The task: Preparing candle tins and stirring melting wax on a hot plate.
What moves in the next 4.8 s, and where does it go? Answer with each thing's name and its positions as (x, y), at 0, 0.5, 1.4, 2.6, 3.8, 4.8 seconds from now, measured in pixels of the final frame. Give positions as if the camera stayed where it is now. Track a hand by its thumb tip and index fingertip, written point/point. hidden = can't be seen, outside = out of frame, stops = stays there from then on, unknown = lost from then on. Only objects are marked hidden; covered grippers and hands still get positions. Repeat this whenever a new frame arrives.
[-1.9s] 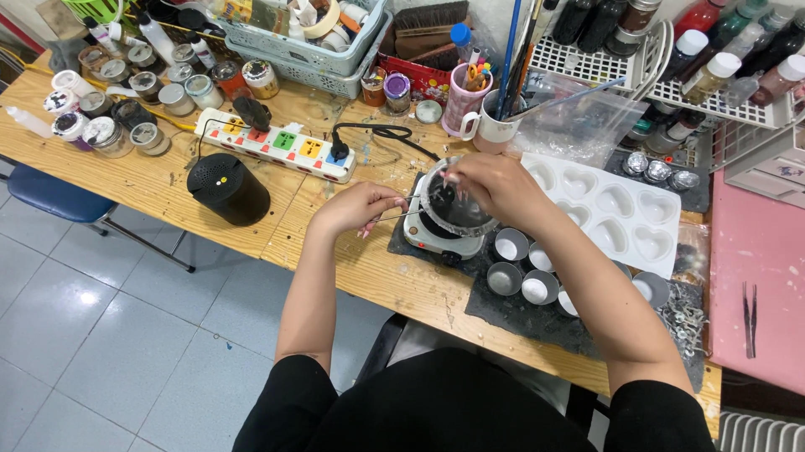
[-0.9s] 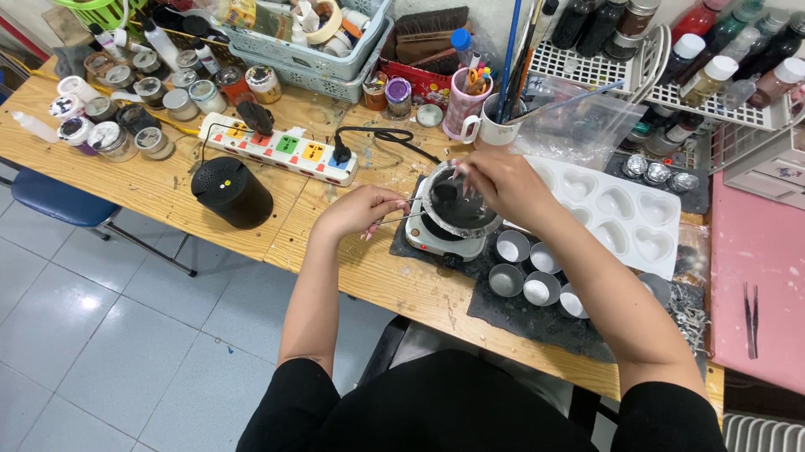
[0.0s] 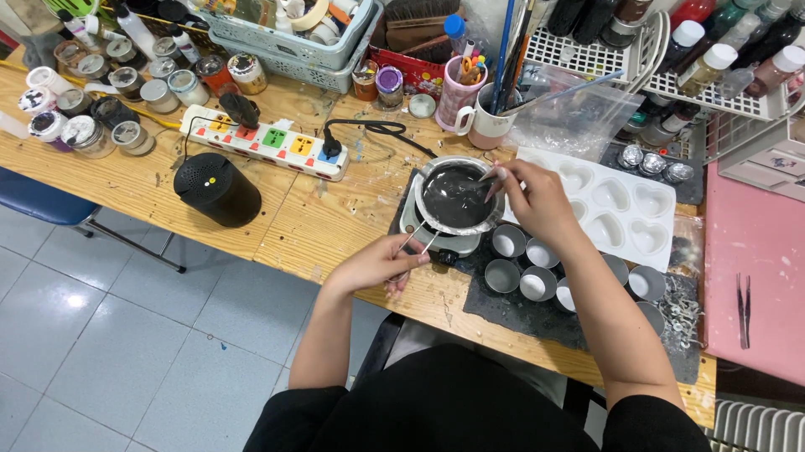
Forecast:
metal spoon: (482, 183) (490, 192) (478, 203) (485, 191) (473, 215) (493, 210)
left hand: (425, 259)/(424, 262) (441, 267)/(444, 278) (473, 259)/(476, 275) (472, 263)/(477, 281) (468, 263)/(470, 280) (466, 263)/(466, 283)
right hand: (504, 168)/(497, 169) (512, 171)/(505, 177) (521, 179)/(505, 189) (543, 187)/(530, 191) (502, 233)/(499, 222) (499, 236)/(500, 223)

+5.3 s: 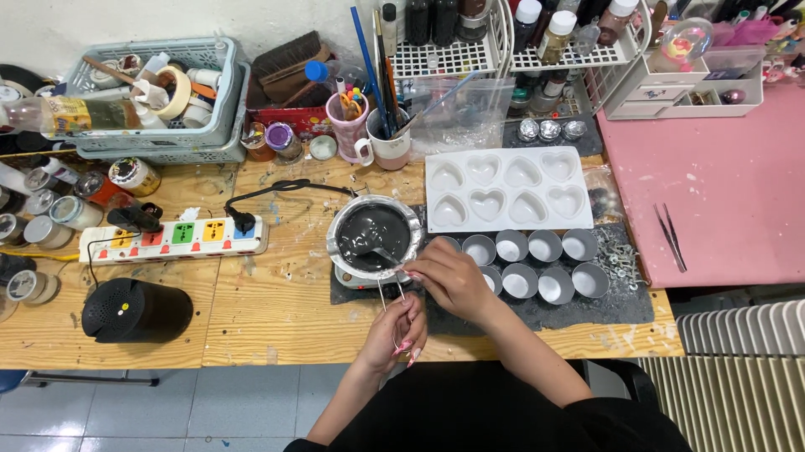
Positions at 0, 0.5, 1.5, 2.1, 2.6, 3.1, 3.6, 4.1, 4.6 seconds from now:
metal spoon: (387, 257) (396, 235) (394, 242) (408, 241) (394, 258) (391, 240) (395, 251) (385, 238) (402, 244)
right hand: (413, 277)/(406, 266) (414, 261)/(411, 250) (413, 268)/(409, 255) (419, 263)/(421, 256) (420, 274)/(414, 262) (413, 263)/(407, 250) (422, 269)/(417, 259) (413, 266)/(406, 250) (425, 261)/(422, 252)

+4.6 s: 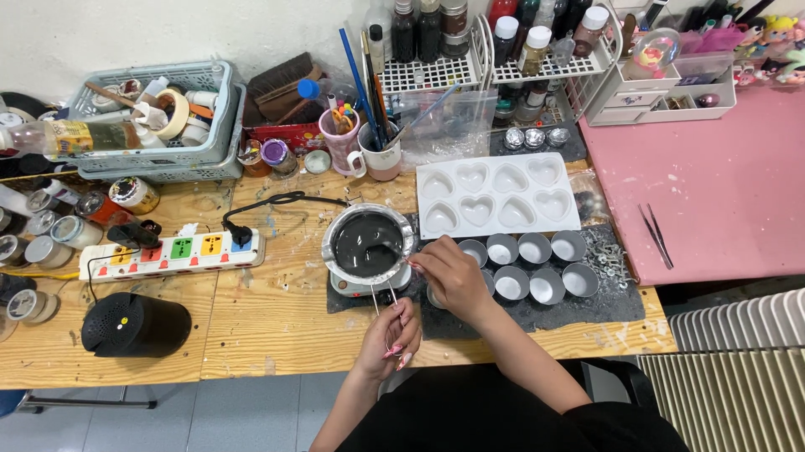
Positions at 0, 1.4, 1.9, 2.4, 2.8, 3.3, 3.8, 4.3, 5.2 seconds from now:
metal spoon: (392, 251) (377, 255) (392, 246) (391, 262) (385, 247) (396, 252) (377, 259) (386, 242) (376, 252)
left hand: (397, 301)/(402, 322) (406, 295)/(410, 315) (402, 286)/(402, 304) (397, 285)/(398, 305) (397, 286)/(397, 308) (399, 287)/(394, 309) stops
right hand: (415, 267)/(412, 257) (409, 273)/(399, 263) (412, 264)/(409, 254) (414, 279)/(409, 271) (409, 271)/(398, 257) (415, 267)/(414, 259) (410, 275)/(399, 263) (408, 261)/(399, 249) (405, 274)/(394, 263)

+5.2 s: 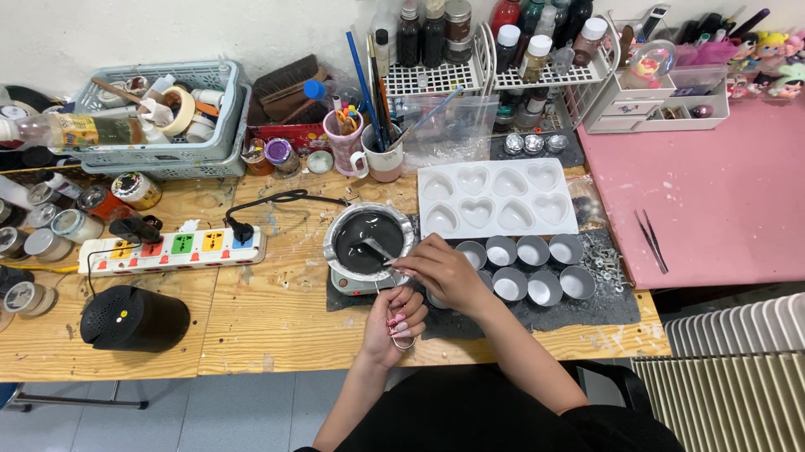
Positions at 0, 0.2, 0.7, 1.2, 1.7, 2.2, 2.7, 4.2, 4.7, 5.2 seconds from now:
metal spoon: (380, 250) (385, 260) (382, 248) (398, 237) (404, 240) (381, 238) (390, 230) (347, 224) (350, 223) (367, 233)
left hand: (398, 285)/(392, 307) (397, 285)/(392, 306) (399, 286)/(393, 307) (399, 285)/(393, 306) (399, 285)/(393, 307) (403, 282)/(401, 303) (404, 277)/(405, 299) (389, 275)/(391, 295) (381, 279)/(378, 301) (381, 277)/(381, 298)
right hand: (408, 272)/(397, 260) (413, 273)/(407, 264) (411, 268)/(400, 257) (415, 255)/(410, 245) (421, 248)/(418, 240) (391, 240)/(387, 232) (407, 215)/(404, 214) (329, 205)/(330, 200) (368, 215)/(356, 213) (381, 243)/(386, 233)

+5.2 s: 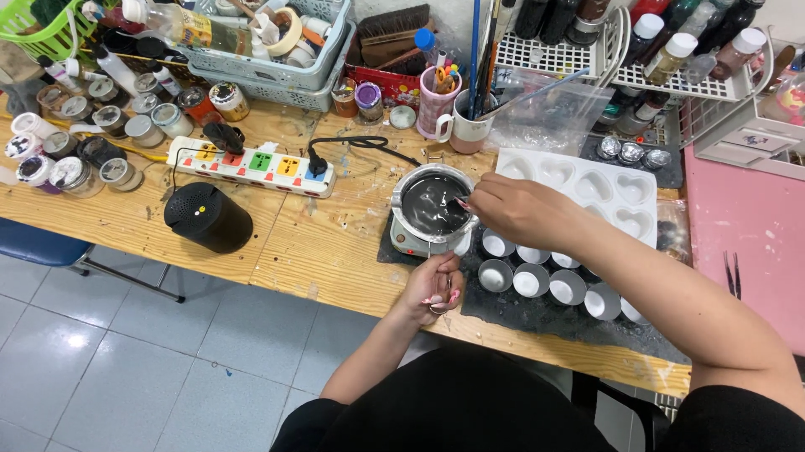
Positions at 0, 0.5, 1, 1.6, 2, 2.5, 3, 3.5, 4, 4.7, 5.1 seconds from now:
metal spoon: (460, 203) (446, 205) (456, 204) (442, 219) (455, 196) (462, 194) (433, 200) (425, 208) (421, 200) (449, 225) (449, 197)
left hand: (446, 252)/(441, 272) (451, 250)/(449, 270) (451, 251)/(449, 270) (451, 251)/(450, 269) (401, 246)/(416, 261) (378, 232)/(385, 240) (374, 229)/(385, 232) (373, 224)/(383, 227) stops
right hand: (472, 217)/(479, 209) (461, 210)/(469, 202) (473, 214)/(480, 205) (453, 212)/(465, 215) (459, 199)/(465, 197) (460, 184)/(470, 185) (433, 179)/(432, 171) (436, 202)/(431, 196) (430, 196)/(423, 187) (479, 220)/(456, 222) (490, 197)/(459, 198)

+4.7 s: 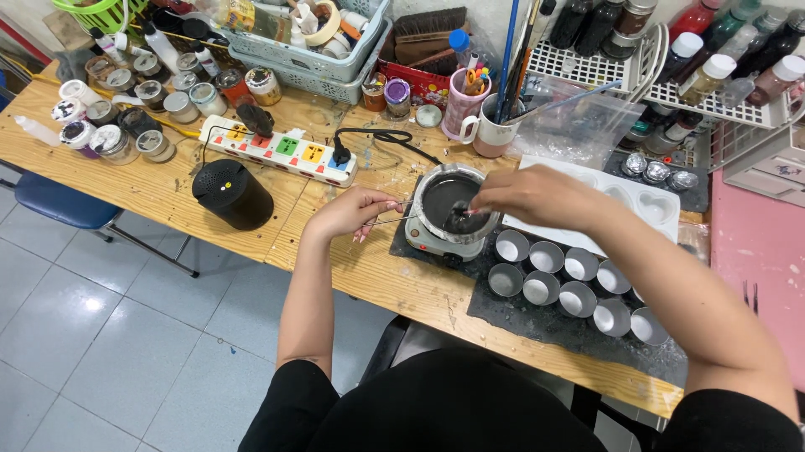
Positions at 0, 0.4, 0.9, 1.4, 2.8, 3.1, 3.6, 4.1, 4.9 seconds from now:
metal spoon: (465, 211) (469, 183) (479, 210) (500, 186) (521, 192) (516, 214) (495, 220) (492, 232) (486, 151)
left hand: (393, 205)/(400, 211) (394, 205)/(401, 213) (394, 214)/(401, 221) (396, 221)/(404, 227) (397, 223)/(405, 231) (397, 223)/(405, 233) (402, 237)/(413, 247) (416, 253)/(433, 259) (443, 257)/(464, 274)
right hand: (496, 209)/(473, 208) (510, 187)/(478, 185) (498, 222)/(496, 210) (521, 201)/(518, 193) (565, 211)/(552, 205) (565, 231)/(553, 224) (533, 240)/(526, 235) (512, 261)/(509, 259) (526, 159)/(517, 156)

